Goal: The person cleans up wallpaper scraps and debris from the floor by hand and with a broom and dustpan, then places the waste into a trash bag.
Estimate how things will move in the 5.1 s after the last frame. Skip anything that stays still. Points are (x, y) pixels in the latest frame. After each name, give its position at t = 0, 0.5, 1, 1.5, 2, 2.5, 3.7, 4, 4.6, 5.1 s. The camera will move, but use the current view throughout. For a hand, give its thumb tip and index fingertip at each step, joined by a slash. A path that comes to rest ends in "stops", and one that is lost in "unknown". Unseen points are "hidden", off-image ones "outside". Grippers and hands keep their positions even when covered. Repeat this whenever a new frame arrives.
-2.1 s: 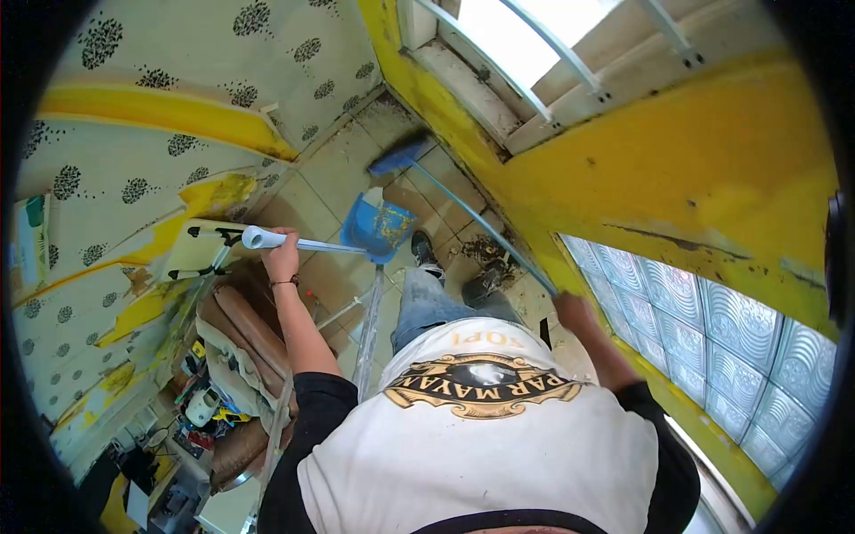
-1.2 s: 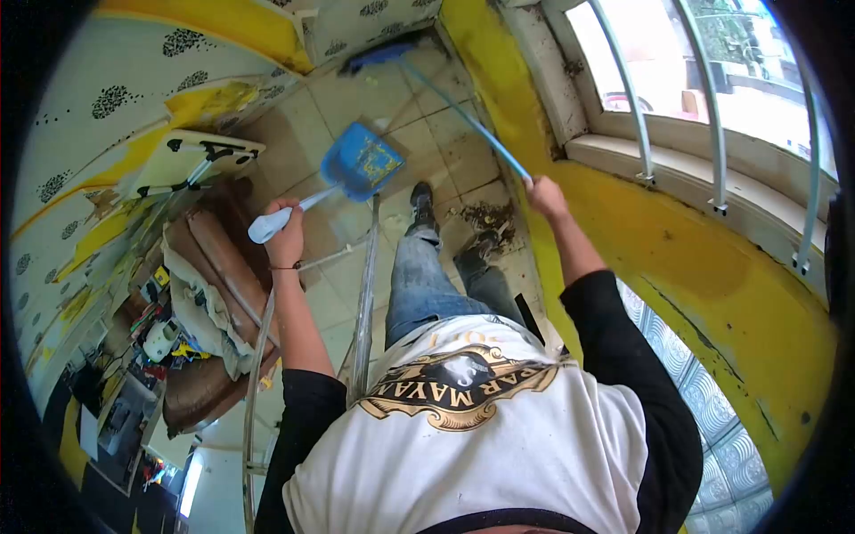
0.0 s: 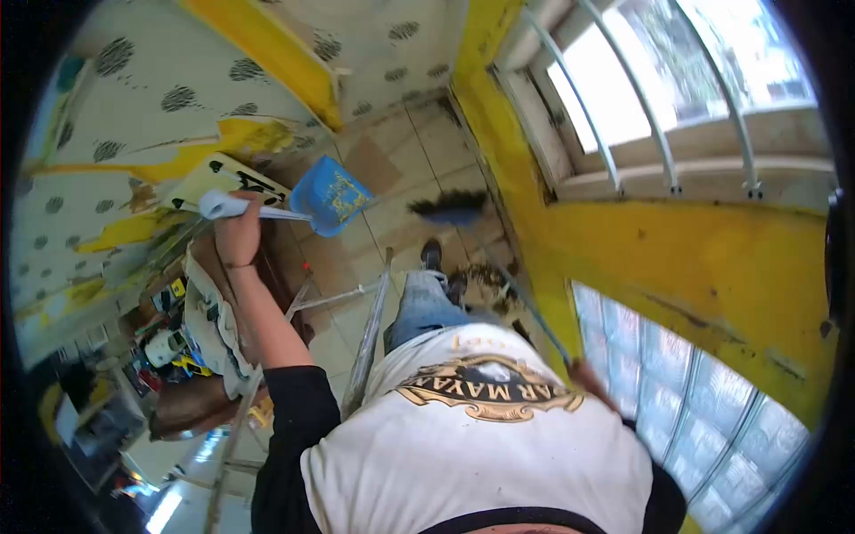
blue broom with black bristles: (497, 264) (498, 268) (476, 146) (512, 245) (531, 392) (503, 466) (487, 362) (469, 370) (481, 354) (517, 361)
blue long-handled dustpan: (326, 200) (388, 136) (408, 15) (453, 82) (521, 194) (536, 296) (527, 276) (520, 288) (533, 274) (527, 269)
left hand: (256, 201)/(254, 199) (369, 100)/(368, 99) (328, 9)/(327, 5) (405, 51)/(408, 48) (509, 171)/(511, 168) (533, 249)/(533, 247) (521, 252)/(520, 250) (523, 250)/(523, 249) (521, 252)/(521, 247) (529, 254)/(527, 248)
right hand: (561, 362)/(567, 369) (572, 390)/(572, 403) (540, 242)/(550, 255) (528, 357)/(528, 374) (493, 504)/(477, 517) (463, 457)/(460, 454) (383, 316)/(373, 313) (420, 312)/(417, 312) (377, 323)/(366, 318) (454, 331)/(452, 333)

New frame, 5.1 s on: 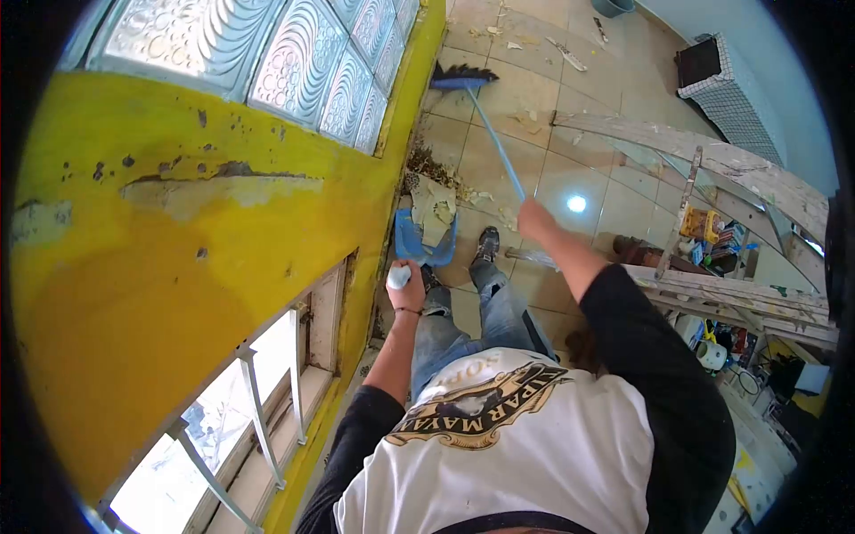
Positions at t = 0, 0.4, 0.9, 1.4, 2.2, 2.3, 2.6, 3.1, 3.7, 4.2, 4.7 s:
blue broom with black bristles: (489, 131) (474, 264) (513, 279) (512, 305) (502, 251) (483, 299) (472, 336) (520, 299) (540, 230) (582, 107) (596, 33)
blue long-handled dustpan: (423, 244) (420, 251) (417, 268) (454, 280) (427, 317) (418, 319) (413, 326) (412, 332) (453, 275) (544, 102) (546, 2)
large patterned wallpaper scrap: (433, 207) (430, 250) (421, 265) (453, 264) (424, 302) (415, 311) (405, 326) (406, 325) (444, 265) (525, 97) (534, 3)
pile of dirt and wallpaper bits: (427, 168) (423, 212) (436, 220) (430, 216) (436, 246) (431, 252) (420, 263) (425, 259) (461, 187) (501, 98) (513, 46)
left hand: (414, 261)/(413, 264) (422, 248)/(417, 253) (418, 283)/(415, 282) (441, 284)/(435, 280) (416, 336)/(414, 335) (421, 342)/(416, 341) (413, 347)/(409, 345) (381, 366)/(382, 364) (392, 330)/(396, 326) (465, 133)/(469, 133) (493, 2)/(495, 4)
right hand: (524, 219)/(527, 216) (547, 368)/(548, 360) (565, 421)/(570, 421) (557, 404)/(558, 407) (535, 355)/(537, 351) (536, 397)/(537, 393) (556, 433)/(558, 430) (552, 409)/(555, 411) (559, 373)/(559, 375) (604, 230)/(603, 231) (630, 92)/(626, 93)

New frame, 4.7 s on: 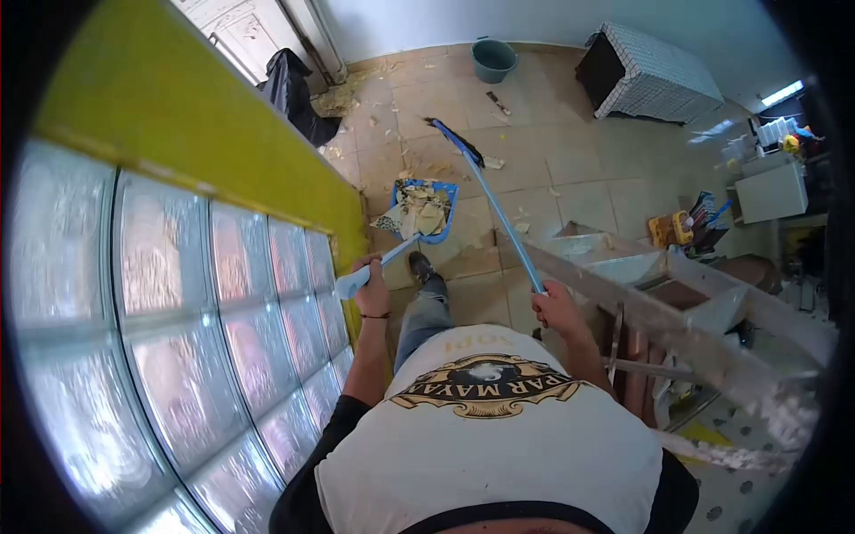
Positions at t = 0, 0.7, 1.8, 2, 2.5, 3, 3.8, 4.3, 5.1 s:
blue broom with black bristles: (489, 195) (427, 52) (331, 14) stops
blue long-handled dustpan: (422, 216) (353, 90) (278, 67) (272, 55) (265, 44) (261, 44) (284, 77) (307, 89) (358, 77)
large patterned wallpaper scrap: (413, 214) (349, 92) (276, 71) (269, 59) (262, 49) (259, 48) (282, 81) (303, 93) (357, 80)
pile of dirt and wallpaper bits: (425, 195) (352, 78) (272, 66) (266, 54) (256, 46) (253, 44) (277, 75) (299, 85) (358, 74)
thin white stick: hidden hidden hidden hidden hidden hidden (330, 24) (382, 30) hidden
left hand: (374, 263)/(377, 261) (317, 134)/(319, 133) (280, 100)/(280, 99) (268, 78)/(269, 79) (260, 52)/(262, 57) (246, 77)/(248, 80) (273, 106)/(280, 109) (287, 119)/(293, 125) (288, 104)/(289, 110)
right hand: (537, 298)/(534, 295) (426, 1)/(430, 7) outside (345, 51)/(342, 47) (338, 52)/(341, 51) (359, 41)/(365, 39) (357, 15)/(361, 18) (398, 25)/(400, 29) (495, 91)/(495, 91)

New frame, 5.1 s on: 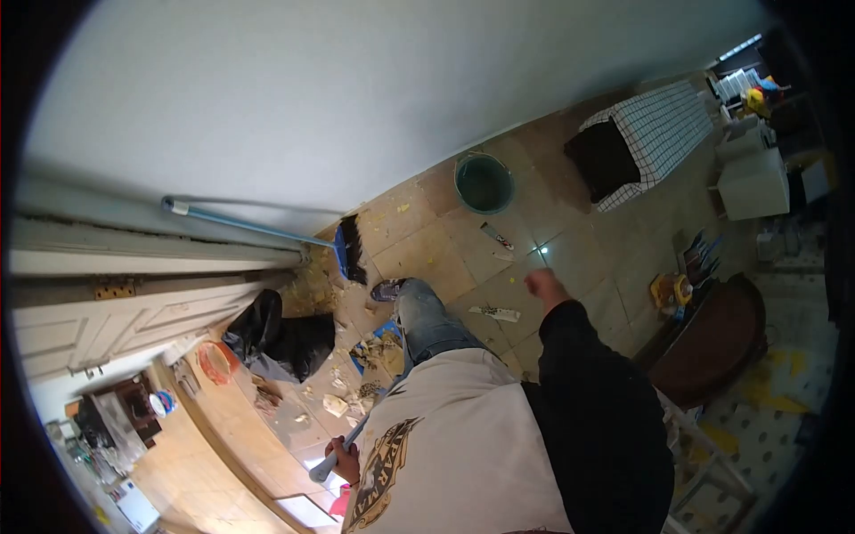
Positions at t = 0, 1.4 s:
blue long-handled dustpan: (379, 352) (291, 367)
left hand: (333, 439)/(336, 439) (270, 357)/(258, 360)
right hand: (523, 279)/(524, 280) (332, 353)/(324, 346)

